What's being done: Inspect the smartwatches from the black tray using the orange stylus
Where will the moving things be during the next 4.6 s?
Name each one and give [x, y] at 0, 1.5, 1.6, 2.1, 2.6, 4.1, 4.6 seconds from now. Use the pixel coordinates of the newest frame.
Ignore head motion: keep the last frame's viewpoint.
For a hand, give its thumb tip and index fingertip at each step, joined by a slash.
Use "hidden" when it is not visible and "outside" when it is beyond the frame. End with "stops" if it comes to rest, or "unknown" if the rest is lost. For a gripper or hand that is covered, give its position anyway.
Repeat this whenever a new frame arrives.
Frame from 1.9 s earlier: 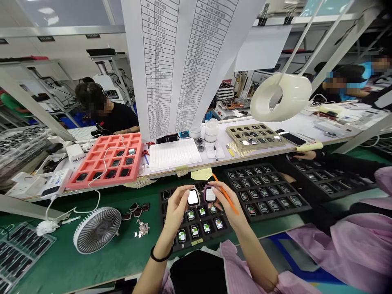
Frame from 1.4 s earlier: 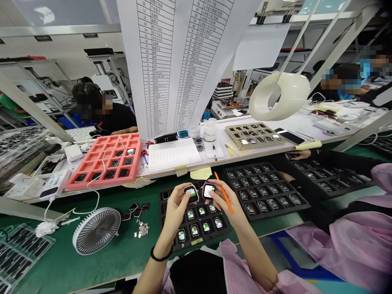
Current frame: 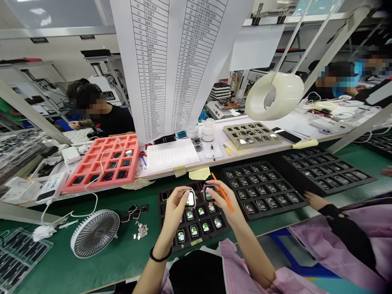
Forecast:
silver smartwatch: [190, 198] [191, 193] [190, 193] [187, 197] [191, 194] [190, 194] [200, 197]
left hand: [189, 191]/[191, 191] [190, 191]/[191, 186] [193, 194]/[191, 186] [190, 191]/[189, 191] [197, 200]/[192, 185] [198, 200]/[191, 186] [203, 203]/[205, 188]

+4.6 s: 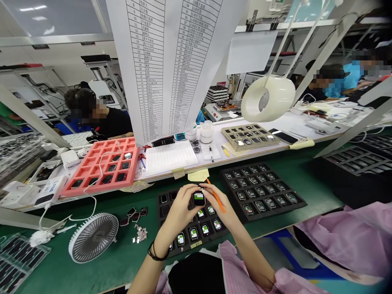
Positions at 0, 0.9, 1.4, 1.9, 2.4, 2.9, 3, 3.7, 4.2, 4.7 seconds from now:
orange stylus: [216, 195] [219, 199] [218, 196] [237, 203] [235, 206] [234, 207] [234, 207] [230, 208] [234, 207] [212, 199]
silver smartwatch: [198, 198] [194, 206] [193, 201] stops
left hand: [202, 204]/[203, 190] [202, 208]/[207, 195] [203, 206]/[207, 194] [197, 204]/[196, 187] [197, 206]/[197, 189] [195, 207]/[196, 190] stops
right hand: [205, 191]/[199, 187] [209, 211]/[200, 197] [208, 216]/[201, 196] [236, 192]/[219, 202] [232, 192]/[215, 205] [228, 193]/[211, 205] [228, 194]/[211, 207] [225, 195]/[207, 208] [227, 194]/[209, 206] [195, 201]/[208, 201]

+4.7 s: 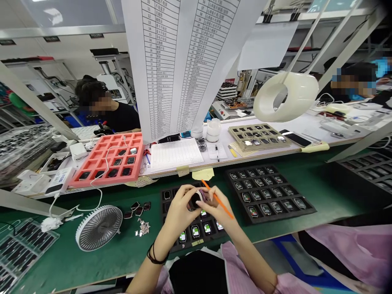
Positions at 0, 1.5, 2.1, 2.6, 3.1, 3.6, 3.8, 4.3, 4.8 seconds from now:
orange stylus: [218, 199] [193, 199] [203, 202] [213, 198] [211, 193] [211, 193] [212, 195] [214, 192] [216, 191]
silver smartwatch: [195, 200] [186, 198] [189, 200] [189, 200] [189, 200] [189, 200] [189, 200] [189, 200] hidden
purple smartwatch: [202, 196] [190, 198] [198, 200] [198, 197] [198, 197] [198, 197] [198, 197] [198, 197] hidden
silver smartwatch: hidden [169, 219] [169, 219] [169, 219] [169, 220] [170, 220] [170, 220] [174, 198] [185, 191]
left hand: [197, 204]/[202, 190] [182, 198]/[185, 195] unknown
right hand: [200, 201]/[213, 201] [187, 199]/[191, 202] [197, 203]/[200, 206] [210, 194]/[208, 198] [206, 192]/[207, 191] [205, 190]/[205, 192] [207, 190]/[204, 193] [205, 188]/[200, 188] [204, 186]/[200, 185]

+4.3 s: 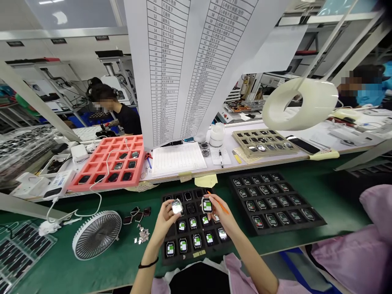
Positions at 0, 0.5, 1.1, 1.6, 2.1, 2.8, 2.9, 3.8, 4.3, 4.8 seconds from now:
silver smartwatch: [176, 207] [189, 203] [187, 205] [189, 204] [186, 202] [186, 204] [187, 205] [188, 208] [189, 205] [190, 202]
left hand: [179, 213]/[174, 202] [187, 200]/[188, 195] [188, 202]/[187, 196] [192, 209]/[188, 192] [190, 206]/[185, 191] [186, 203]/[186, 194] [184, 202]/[187, 195] [186, 202]/[188, 199] [188, 203]/[188, 196] [190, 205]/[188, 192]
right hand: [210, 199]/[204, 198] [209, 199]/[204, 196] [207, 204]/[202, 196] [205, 211]/[203, 195] [204, 214]/[203, 192] [206, 206]/[202, 194] [205, 205]/[202, 196] [208, 202]/[203, 196] [207, 204]/[203, 195] [207, 205]/[204, 194]

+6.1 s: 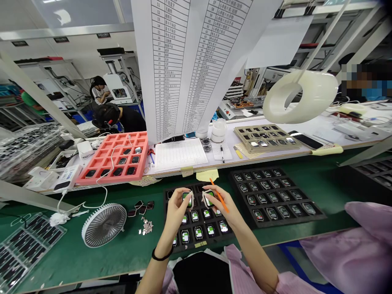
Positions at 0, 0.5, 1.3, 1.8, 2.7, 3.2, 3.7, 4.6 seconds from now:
orange stylus: [220, 196] [219, 196] [218, 194] [221, 195] [217, 212] [214, 210] [211, 208] [231, 208]
silver smartwatch: [188, 199] [191, 194] [190, 196] [190, 195] [200, 217] [199, 217] [199, 216] [192, 203]
silver smartwatch: [208, 198] [208, 195] [207, 193] [208, 195] [207, 210] [206, 210] [205, 209] [197, 199]
left hand: [191, 193]/[190, 193] [193, 195]/[190, 185] [189, 193]/[190, 189] [197, 201]/[190, 187] [206, 223]/[204, 203] [209, 226]/[206, 204] [205, 220]/[204, 202] [196, 205]/[196, 191]
right hand: [205, 194]/[203, 190] [205, 195]/[203, 186] [204, 197]/[203, 184] [210, 190]/[204, 185] [207, 212]/[202, 204] unknown

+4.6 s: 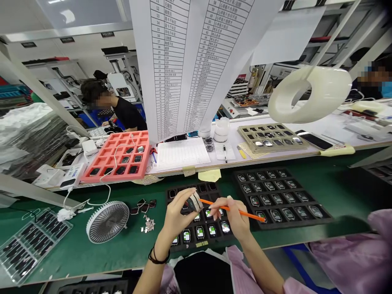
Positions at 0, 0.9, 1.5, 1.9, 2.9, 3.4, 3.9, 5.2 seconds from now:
orange stylus: [233, 210] [231, 213] [233, 214] [236, 214] [237, 215] [228, 205] [226, 203] [230, 196]
silver smartwatch: [193, 203] [195, 204] [195, 204] [196, 203] [197, 204] [196, 204] [192, 204] [194, 191]
silver smartwatch: [198, 200] [200, 200] [200, 201] [201, 200] [201, 200] [201, 200] [201, 201] [208, 192]
left hand: [196, 206]/[197, 192] [199, 208]/[199, 193] [199, 208]/[199, 194] [198, 209]/[200, 193] [198, 208]/[200, 193] [198, 208]/[199, 194] [206, 210]/[200, 190] [195, 190]/[189, 180]
right hand: [228, 198]/[209, 209] [224, 200]/[207, 215] [224, 201]/[209, 218] [229, 199]/[216, 219] [226, 199]/[212, 219] [209, 200]/[213, 204] [206, 200]/[220, 202] [213, 191]/[224, 198]

